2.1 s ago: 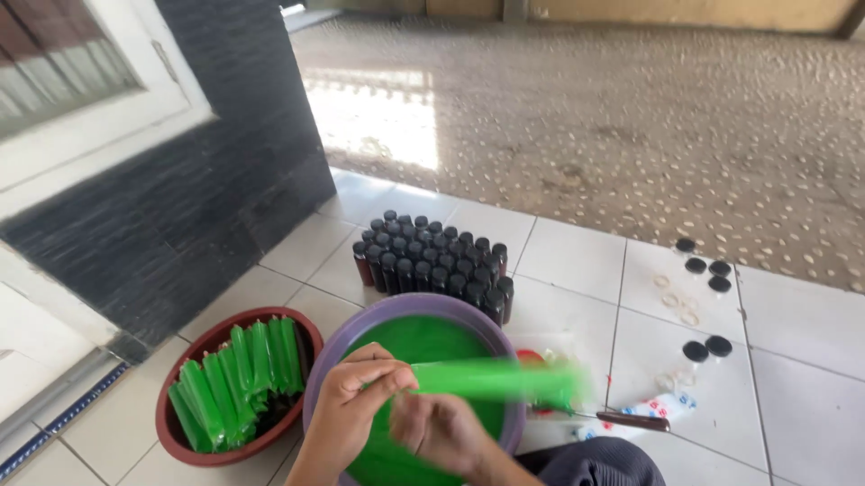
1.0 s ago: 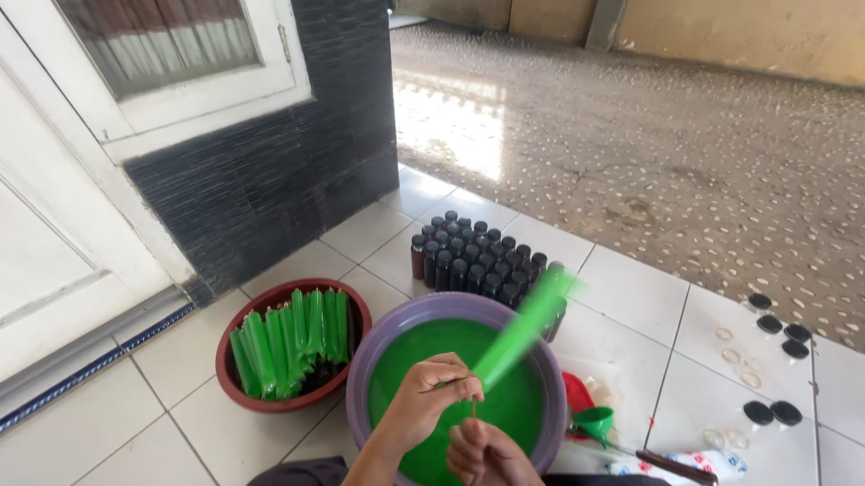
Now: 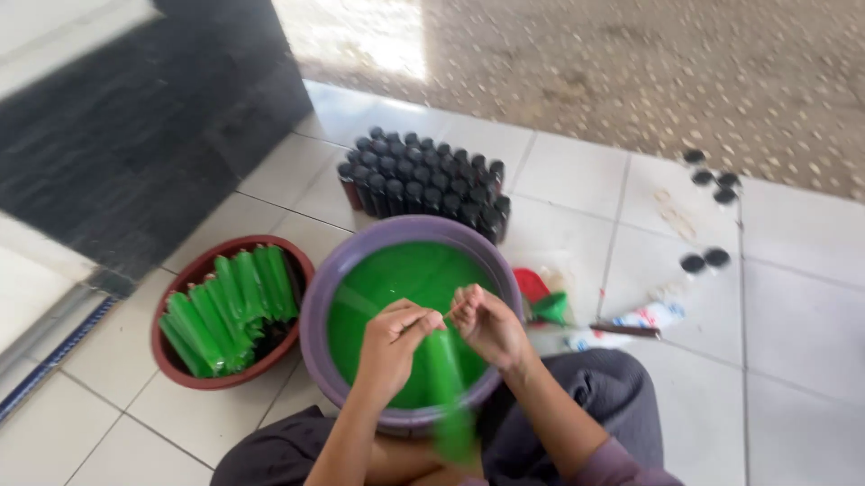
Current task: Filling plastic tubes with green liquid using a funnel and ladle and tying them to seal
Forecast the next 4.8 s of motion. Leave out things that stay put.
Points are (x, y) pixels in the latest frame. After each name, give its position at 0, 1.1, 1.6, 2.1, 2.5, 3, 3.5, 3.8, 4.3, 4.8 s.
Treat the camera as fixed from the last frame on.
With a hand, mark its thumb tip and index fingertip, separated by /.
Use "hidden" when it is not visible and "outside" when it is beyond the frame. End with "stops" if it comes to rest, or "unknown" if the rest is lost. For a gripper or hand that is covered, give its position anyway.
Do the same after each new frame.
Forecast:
green-filled plastic tube: (447, 389) (463, 397) (425, 387) (415, 384) (407, 369) (442, 389) (431, 373) (426, 385) (428, 382) (412, 381)
left hand: (439, 321)/(447, 331) (393, 330)/(402, 332) (394, 350)/(404, 351) (390, 363)/(406, 355) (394, 375)/(406, 373) (405, 370)/(415, 382) (405, 350)/(410, 355) (418, 361)/(410, 376) (417, 363)/(415, 379) (418, 359)/(416, 356)
right hand: (465, 301)/(471, 313) (437, 352)/(455, 349) (403, 371)/(402, 362) (396, 379)/(397, 381) (411, 402)/(410, 406) (411, 403)/(427, 393) (459, 332)/(455, 349) (441, 371)/(426, 363) (426, 371)/(423, 366) (429, 362)/(430, 364)

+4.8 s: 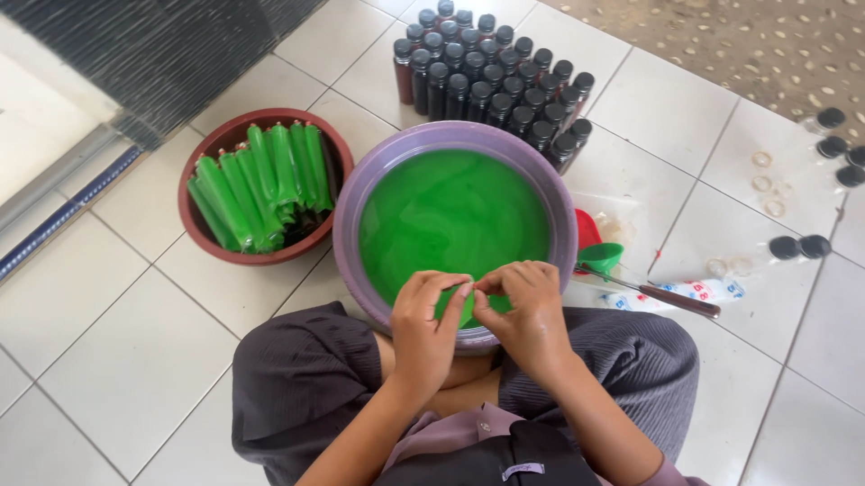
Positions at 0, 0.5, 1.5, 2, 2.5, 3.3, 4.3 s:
green-filled plastic tube: (457, 305) (456, 306) (400, 283) (301, 233) (248, 175) hidden hidden
left hand: (469, 284)/(467, 281) (475, 299)/(469, 279) (377, 246)/(370, 229) (304, 221)/(294, 222) (262, 209)/(237, 183) (347, 241)/(341, 225) (472, 316)/(477, 304)
right hand: (478, 290)/(479, 291) (475, 284)/(477, 286) (413, 319)/(424, 276) (416, 299)/(410, 276) (475, 301)/(473, 292) (539, 279)/(538, 272) (606, 232)/(601, 236)

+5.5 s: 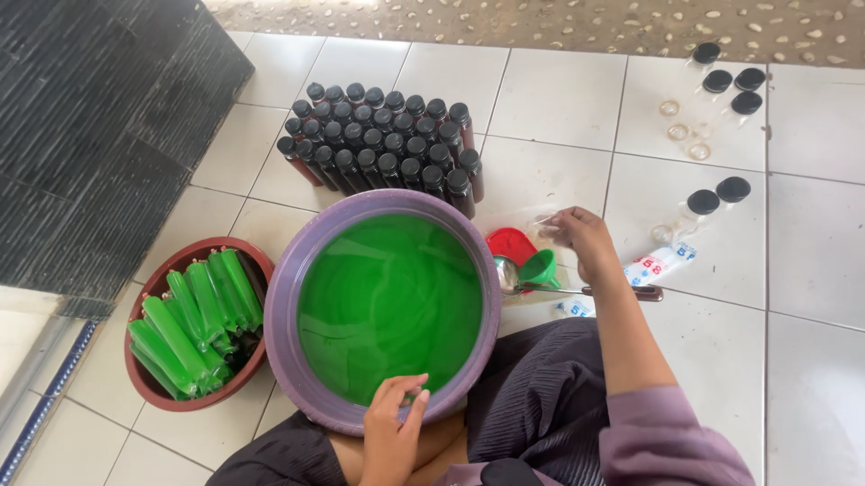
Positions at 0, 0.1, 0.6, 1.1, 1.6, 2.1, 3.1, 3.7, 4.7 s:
clear plastic tube sleeve: (545, 227) (541, 241) (409, 333) (388, 373) (404, 400) (392, 383) hidden hidden (349, 422)
green plastic funnel: (539, 270) (539, 270) (539, 270) (539, 270) (537, 267) (437, 303) (383, 349) (384, 357) (300, 380)
metal ladle with brown handle: (581, 290) (581, 290) (581, 290) (581, 290) (581, 290) (581, 290) (581, 290) (581, 290) (572, 265)
left hand: (423, 392)/(428, 377) (431, 378)/(438, 364) (376, 306)/(393, 298) (368, 340)/(372, 325) (400, 356)/(384, 358) (405, 357)/(385, 359) (397, 371)/(384, 363) (396, 385)/(394, 383) (325, 400)/(319, 393)
right hand: (553, 221)/(555, 225) (552, 231)/(554, 232) (444, 367)/(437, 363) (450, 406)/(449, 392) (553, 268)/(553, 262) (458, 324)/(457, 314) (394, 388)/(391, 381) (395, 390)/(388, 348) (619, 256)/(616, 257)

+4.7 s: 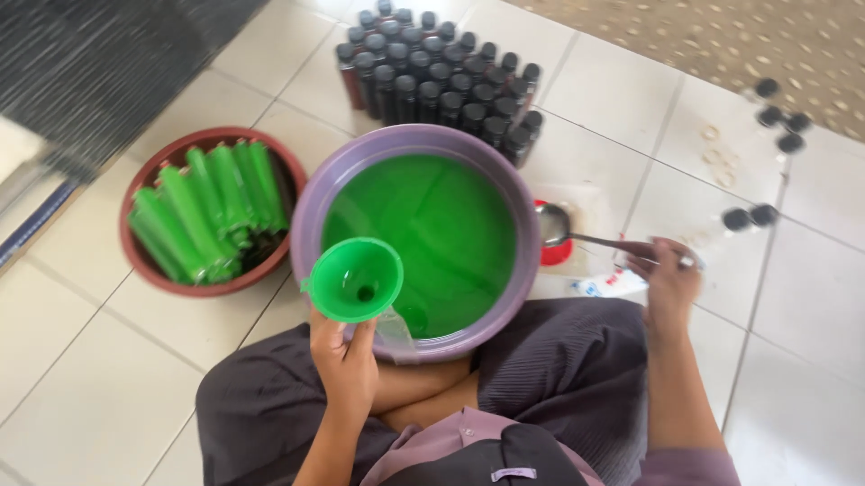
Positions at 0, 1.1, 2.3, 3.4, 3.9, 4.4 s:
clear plastic tube sleeve: (393, 332) hidden (329, 325) hidden (383, 244) (371, 242)
green plastic funnel: (355, 279) (274, 304) (260, 301) (359, 242) (373, 197) (353, 184)
metal ladle with brown handle: (608, 243) (438, 227) (473, 302) (605, 136) (571, 145) (516, 160)
left hand: (373, 307)/(368, 298) (310, 316)/(307, 306) (307, 314)/(304, 312) (381, 268)/(374, 261) (389, 226)/(382, 214) (372, 211)/(367, 204)
right hand: (660, 243)/(656, 243) (434, 255)/(429, 243) (504, 291)/(496, 293) (796, 104)/(742, 104) unknown

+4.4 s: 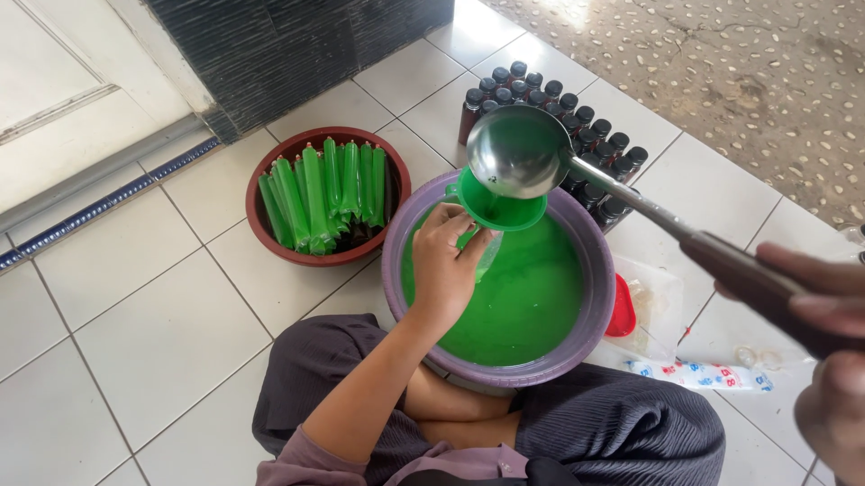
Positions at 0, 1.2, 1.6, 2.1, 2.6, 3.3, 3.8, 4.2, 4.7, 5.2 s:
clear plastic tube sleeve: (485, 254) (468, 261) (470, 265) (477, 276) (492, 270) (484, 259) (472, 256) (464, 257) (463, 260) (465, 265)
green plastic funnel: (501, 200) (478, 198) (480, 204) (492, 229) (511, 227) (502, 210) (483, 200) (475, 199) (476, 206) (477, 212)
metal ladle with brown handle: (655, 216) (564, 302) (595, 300) (682, 241) (681, 226) (644, 247) (642, 272) (560, 286) (584, 293) (656, 224)
left hand: (495, 228)/(493, 221) (474, 231)/(472, 232) (475, 237)/(475, 233) (486, 259)/(486, 251) (500, 255)/(497, 248) (493, 236)/(491, 231) (478, 229)/(476, 229) (469, 234)/(463, 237) (472, 240)/(466, 244) (471, 245)/(470, 244)
right hand: (849, 358)/(803, 310) (599, 319)/(592, 318) (673, 302)/(654, 307) outside/(801, 252) outside/(829, 240) (774, 372)/(751, 332) (678, 414)/(684, 375) (572, 327)/(568, 311) (658, 293)/(641, 297) (827, 216)/(762, 224)

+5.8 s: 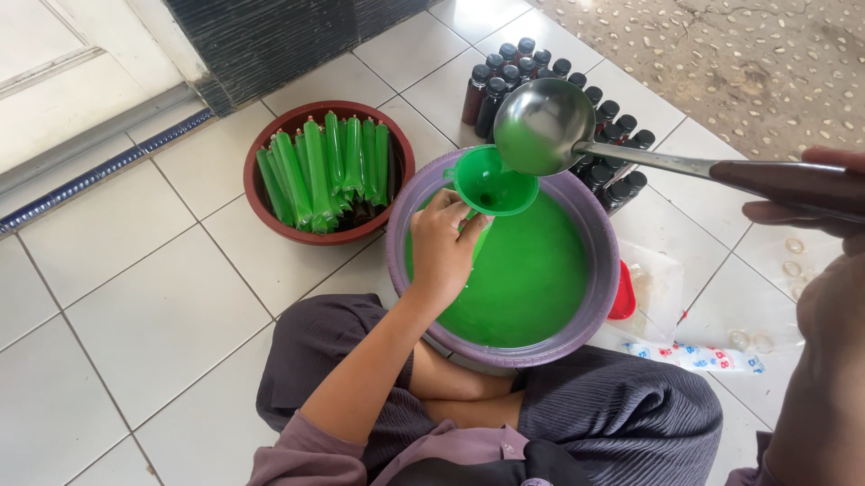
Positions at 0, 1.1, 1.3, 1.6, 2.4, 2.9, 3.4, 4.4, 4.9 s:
clear plastic tube sleeve: (480, 240) (476, 248) (475, 254) (481, 255) (517, 273) (534, 279) (536, 257) (520, 267) (512, 264)
green plastic funnel: (495, 181) (494, 187) (487, 196) (483, 201) (525, 219) (579, 225) (673, 263) (638, 294) (638, 294)
metal ladle with brown handle: (683, 165) (689, 188) (632, 229) (594, 268) (660, 332) (672, 343) stops
left hand: (490, 214)/(486, 214) (481, 217)/(479, 213) (467, 230)/(467, 222) (462, 237)/(458, 227) (491, 250)/(492, 240) (517, 257)/(516, 248) (528, 239)/(534, 235) (533, 248)/(533, 231) (534, 259)/(536, 240)
right hand: outside/(820, 157) (851, 202)/(793, 202) (701, 245)/(681, 247) (610, 317)/(613, 298) (722, 344)/(753, 345) (575, 269)/(583, 240) (661, 278)/(673, 277) (534, 259)/(537, 241) (519, 248)/(527, 246)

